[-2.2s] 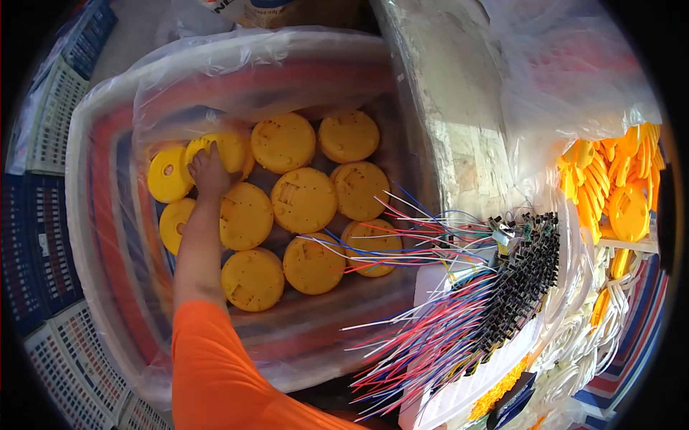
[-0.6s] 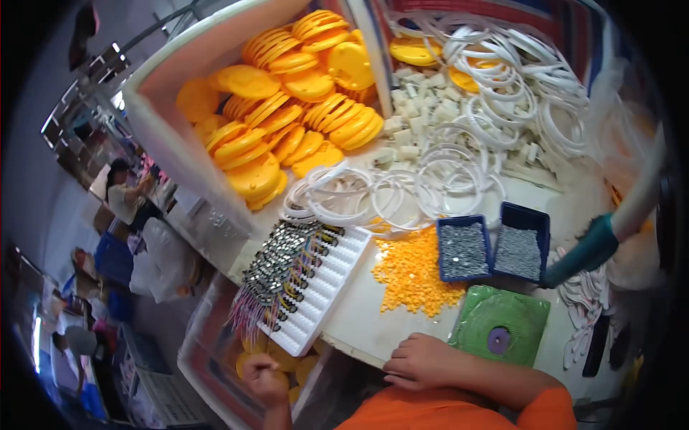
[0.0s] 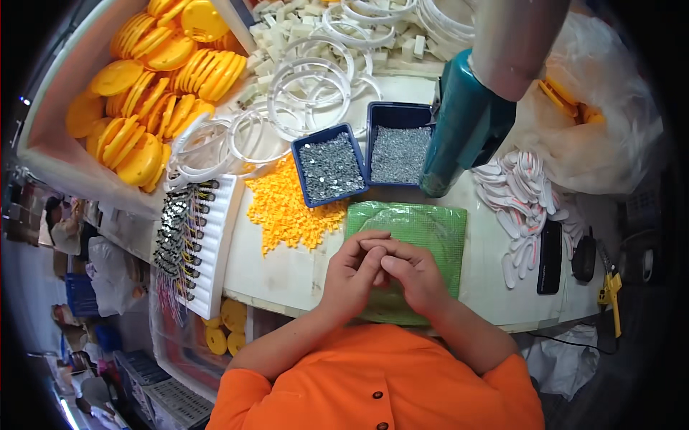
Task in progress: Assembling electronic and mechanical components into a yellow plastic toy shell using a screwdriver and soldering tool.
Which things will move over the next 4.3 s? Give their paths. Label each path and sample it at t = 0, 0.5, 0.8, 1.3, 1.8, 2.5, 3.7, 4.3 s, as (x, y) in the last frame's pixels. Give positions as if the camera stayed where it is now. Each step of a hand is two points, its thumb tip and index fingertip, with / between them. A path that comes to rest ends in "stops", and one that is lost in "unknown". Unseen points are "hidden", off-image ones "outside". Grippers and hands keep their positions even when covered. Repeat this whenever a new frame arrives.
left hand: (377, 250)/(383, 234) (378, 261)/(380, 241) (377, 264)/(376, 241) (371, 274)/(372, 252) (311, 287)/(312, 283) (301, 283)/(306, 282) (359, 313)/(371, 305) (348, 330)/(353, 325)
right hand: (381, 258)/(362, 244) (382, 262)/(365, 259) (379, 263)/(362, 260) (378, 271)/(363, 273) (371, 279)/(359, 267) (388, 275)/(387, 277) (364, 303)/(353, 273) (348, 326)/(329, 289)

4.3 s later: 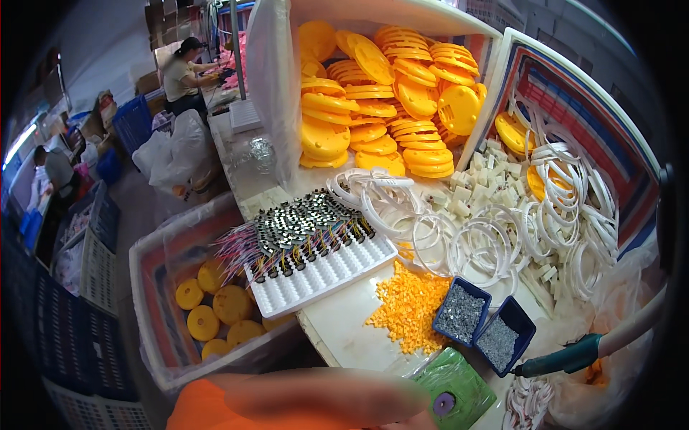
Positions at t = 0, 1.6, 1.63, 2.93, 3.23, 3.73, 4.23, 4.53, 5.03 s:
round yellow plastic shell: (323, 86) (323, 86) (323, 86) (323, 86) (323, 86) (323, 86) (329, 87) (369, 79) (453, 327)
left hand: (377, 420)/(381, 418) (353, 366)/(365, 364) (353, 365)/(365, 364) (359, 370)/(367, 371) (351, 338)/(363, 341) (325, 126)/(330, 115) (334, 95)/(335, 91) (352, 85)/(350, 78) (412, 335)/(415, 316)
right hand: (375, 416)/(386, 383) (382, 379)/(391, 361) (383, 379)/(391, 361) (389, 378)/(394, 362) (391, 376)/(396, 359) (391, 382)/(394, 373) (390, 385)/(392, 380) (391, 382)/(392, 376) (430, 375)/(445, 353)

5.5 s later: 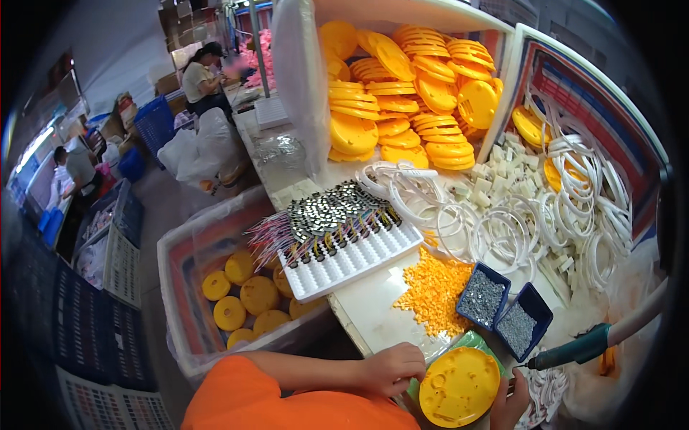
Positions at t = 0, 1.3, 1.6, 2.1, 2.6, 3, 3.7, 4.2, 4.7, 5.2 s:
round yellow plastic shell: (460, 387) (458, 380) (463, 382) (473, 371) stops
small white gearbox: hidden hidden (468, 178) (446, 375) (460, 386) (457, 376) stops
left hand: (410, 379)/(425, 373) (454, 191)/(452, 187) (460, 185)/(457, 180) (448, 363)/(460, 357) (439, 383)/(465, 356) (443, 388)/(467, 359) (444, 382)/(465, 372) (505, 322)/(508, 316) (509, 325)/(512, 319) (465, 350)/(466, 345)
right hand: (499, 381)/(504, 374) (478, 397)/(482, 394) (478, 395)/(487, 390) (446, 384)/(457, 372) (465, 393)/(473, 390) (458, 386)/(466, 382) (515, 338)/(520, 332) (517, 329)/(521, 327) (525, 334)/(528, 333) (479, 378)/(485, 375)

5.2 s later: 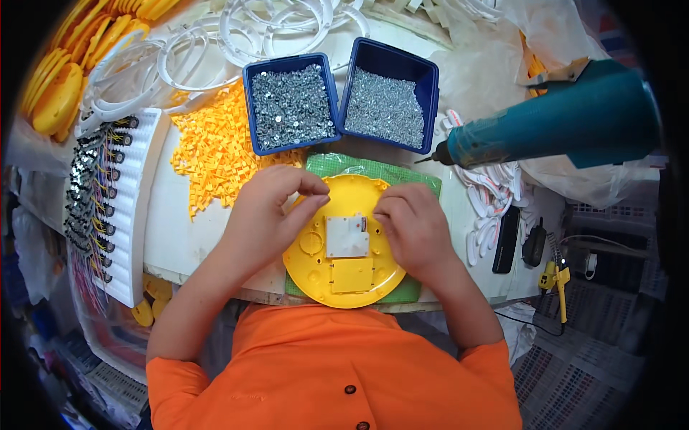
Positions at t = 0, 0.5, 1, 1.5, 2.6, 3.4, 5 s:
teal electric screwdriver: (554, 121) (554, 121) (554, 121) (554, 121) (554, 121) (525, 209) (490, 227)
left hand: (325, 200)/(320, 192) (332, 226)/(325, 221) (330, 225)/(325, 220) (350, 162)/(353, 153) (329, 229)/(324, 216) (329, 265)/(326, 253) (324, 286)/(333, 255)
right hand: (382, 213)/(388, 207) (369, 217)/(372, 210) (386, 211)/(388, 204) (406, 116)/(410, 113) (407, 244)/(410, 233) (558, 264)/(478, 151) (543, 262)/(434, 158)

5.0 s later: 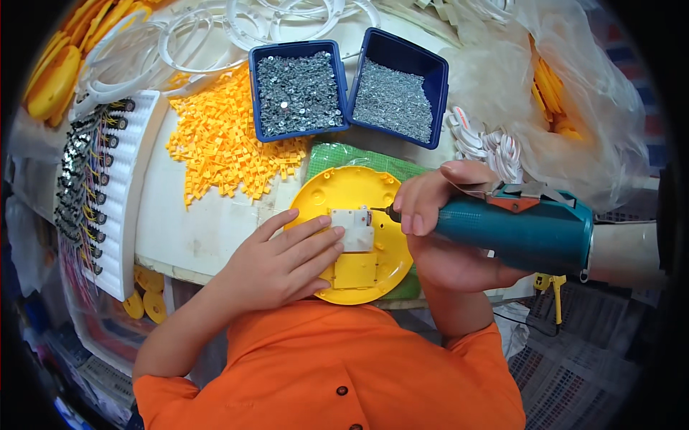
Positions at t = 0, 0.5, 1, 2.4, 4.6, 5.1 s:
teal electric screwdriver: (501, 224) (491, 214) (501, 218) (457, 221) (522, 186) (522, 186)
left hand: (324, 281)/(334, 248) (325, 280)/(331, 255) (345, 274)/(344, 243) (329, 282)/(340, 249) (299, 258)/(299, 227) (119, 98)/(109, 76)
right hand: (553, 260)/(452, 150) (544, 254)/(432, 147) (553, 251)/(447, 150) (522, 258)/(405, 168) unknown

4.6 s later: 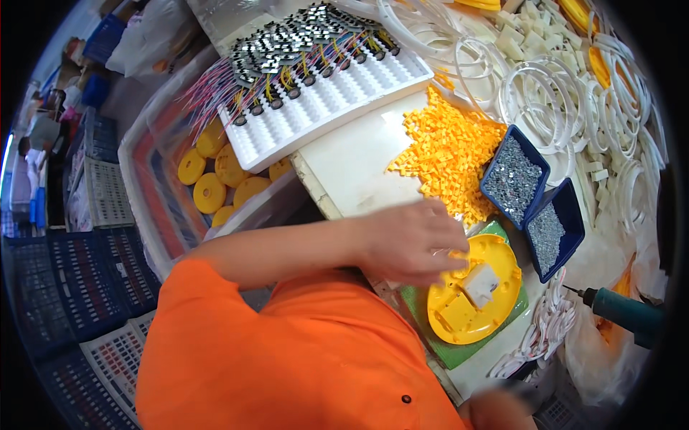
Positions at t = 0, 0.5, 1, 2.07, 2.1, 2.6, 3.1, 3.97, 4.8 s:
wired speaker and circuit board: hidden hidden hidden hidden hidden (429, 35) (482, 308) (473, 249) (477, 253)
left hand: (436, 280)/(462, 262) (387, 36)/(395, 13) (399, 28)/(412, 10) (368, 31)/(374, 22) (367, 31)/(373, 23) (418, 30)/(424, 17) (461, 290)/(482, 276) (458, 242)/(472, 227) (504, 178)/(504, 171)

